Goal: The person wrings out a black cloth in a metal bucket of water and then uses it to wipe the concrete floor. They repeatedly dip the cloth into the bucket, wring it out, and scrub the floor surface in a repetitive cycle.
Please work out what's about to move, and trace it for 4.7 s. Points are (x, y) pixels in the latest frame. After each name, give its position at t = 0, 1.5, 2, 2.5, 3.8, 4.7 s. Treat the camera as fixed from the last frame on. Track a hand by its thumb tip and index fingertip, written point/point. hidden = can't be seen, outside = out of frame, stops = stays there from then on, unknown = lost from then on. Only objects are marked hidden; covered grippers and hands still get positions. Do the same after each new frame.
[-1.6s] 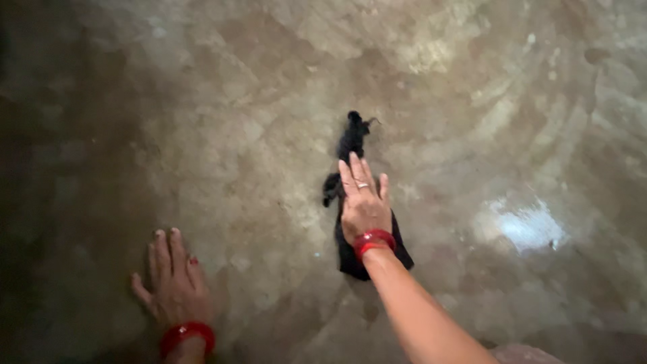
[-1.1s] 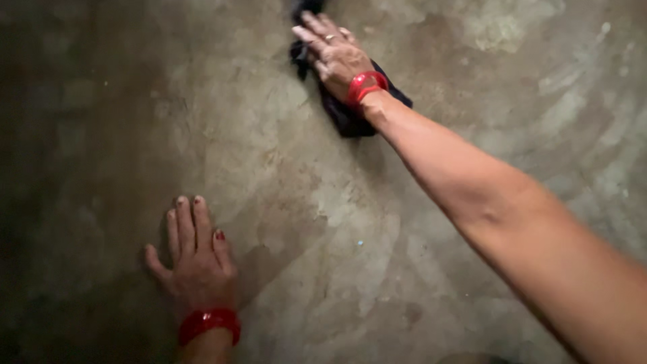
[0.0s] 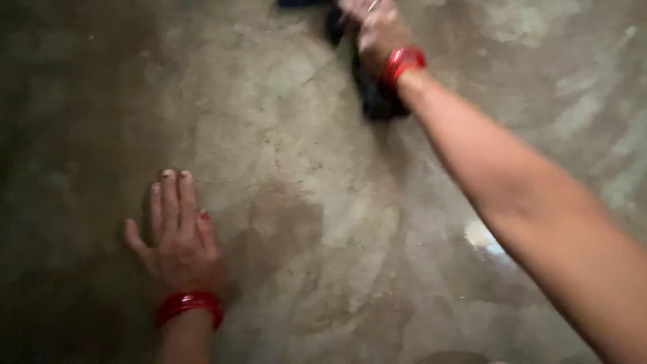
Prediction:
black cloth: (366, 56) (320, 210) (197, 137) hidden (473, 74) (460, 130)
left hand: (201, 217)/(183, 178) (188, 210)/(158, 170) (201, 213)/(155, 182) (193, 209)/(147, 180) (184, 211)/(141, 181) (201, 206)/(159, 169)
right hand: (368, 28)/outside (315, 211)/(281, 197) (152, 133)/(112, 122) unknown

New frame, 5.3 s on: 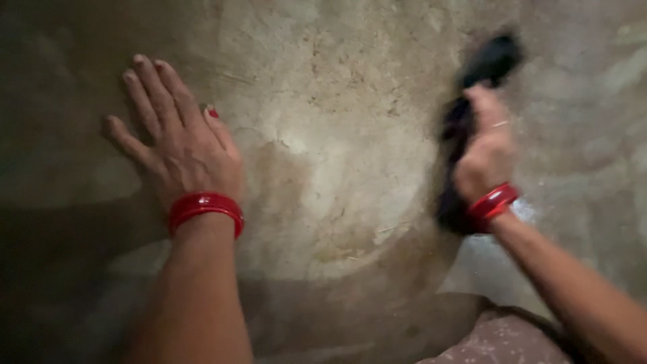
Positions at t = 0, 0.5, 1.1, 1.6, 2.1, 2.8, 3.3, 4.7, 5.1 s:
black cloth: (467, 136) (501, 120) (535, 104) (253, 103) outside (269, 148) hidden hidden (515, 182)
left hand: (206, 110)/(158, 60) (223, 125)/(184, 72) (224, 115)/(185, 63) (228, 140)/(183, 87) (216, 138)/(176, 82) (220, 156)/(164, 111) (215, 154)/(166, 105) (218, 149)/(176, 93) (228, 148)/(180, 95)

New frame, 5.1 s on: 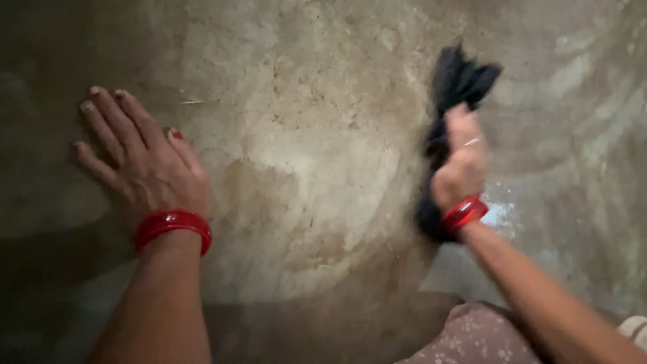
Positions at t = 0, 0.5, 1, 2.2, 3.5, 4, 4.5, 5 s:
black cloth: (447, 147) (188, 95) (436, 60) (308, 114) (130, 149) (356, 168) (333, 48) (245, 288)
left hand: (171, 137)/(118, 92) (160, 148)/(103, 103) (129, 149)/(65, 104) (92, 126)/(31, 79) (117, 287)/(38, 275) (97, 276)/(35, 260) (121, 272)/(57, 256) (143, 280)/(64, 270)
right hand: (454, 151)/(448, 110) (176, 55)/(141, 19) (468, 19)/outside (303, 108)/(272, 59) (79, 150)/(41, 108) (360, 157)/(333, 139) (323, 31)/outside (251, 297)/(213, 288)

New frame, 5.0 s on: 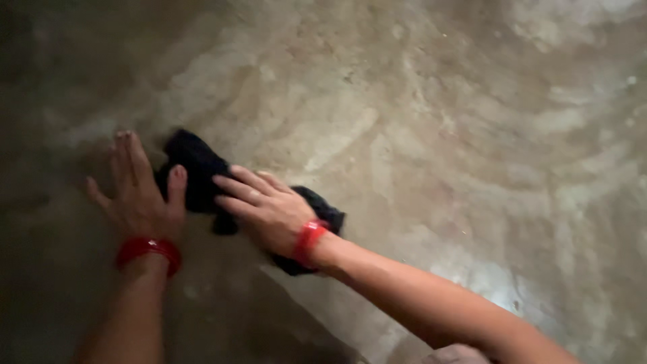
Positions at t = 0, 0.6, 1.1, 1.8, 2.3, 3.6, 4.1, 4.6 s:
black cloth: (248, 207) (489, 136) (229, 141) (480, 111) hidden (305, 177) (461, 139) (234, 63)
left hand: (177, 168)/(131, 134) (179, 170)/(141, 138) (184, 172)/(163, 141) (166, 149)/(146, 113) (189, 163)/(170, 120) (180, 167)/(162, 133) (170, 164)/(151, 127) (178, 170)/(148, 133)
right hand: (249, 217)/(225, 195) (490, 125)/(505, 92) (219, 138)/(195, 109) (490, 99)/(502, 74) unknown

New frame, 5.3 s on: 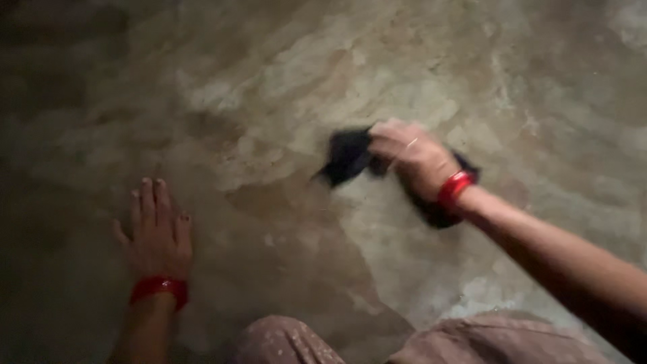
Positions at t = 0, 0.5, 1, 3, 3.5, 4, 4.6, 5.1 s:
black cloth: (402, 167) (285, 105) (274, 224) hidden (194, 175) (315, 68) (290, 164) (351, 127)
left hand: (183, 215)/(157, 184) (199, 229)/(174, 199) (147, 218)/(95, 197) (142, 190)/(98, 169) (135, 177)/(87, 158) (133, 194)/(84, 171) (145, 187)/(97, 166) (154, 188)/(109, 160)
right hand: (399, 161)/(375, 148) (271, 94)/(253, 68) (279, 224)/(249, 220) unknown

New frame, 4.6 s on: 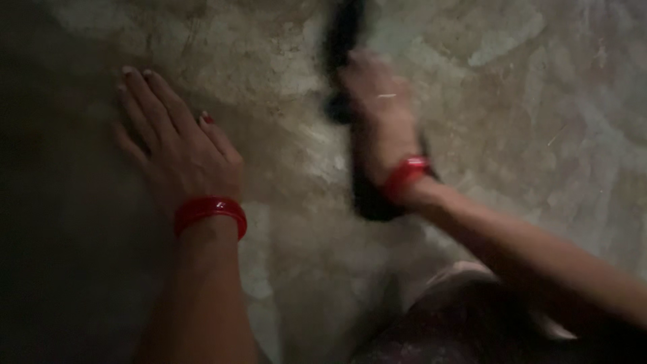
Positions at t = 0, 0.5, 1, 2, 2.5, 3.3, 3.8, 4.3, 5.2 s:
black cloth: (369, 121) (438, 92) (496, 67) (398, 101) (339, 121) (480, 40) (301, 110) outside (206, 83)
left hand: (203, 116)/(148, 75) (214, 119)/(164, 71) (209, 116)/(155, 74) (207, 105)/(156, 57) (228, 89)/(178, 46) (213, 91)/(159, 35) (208, 86)/(146, 30) (185, 116)/(124, 61) (190, 111)/(115, 58)

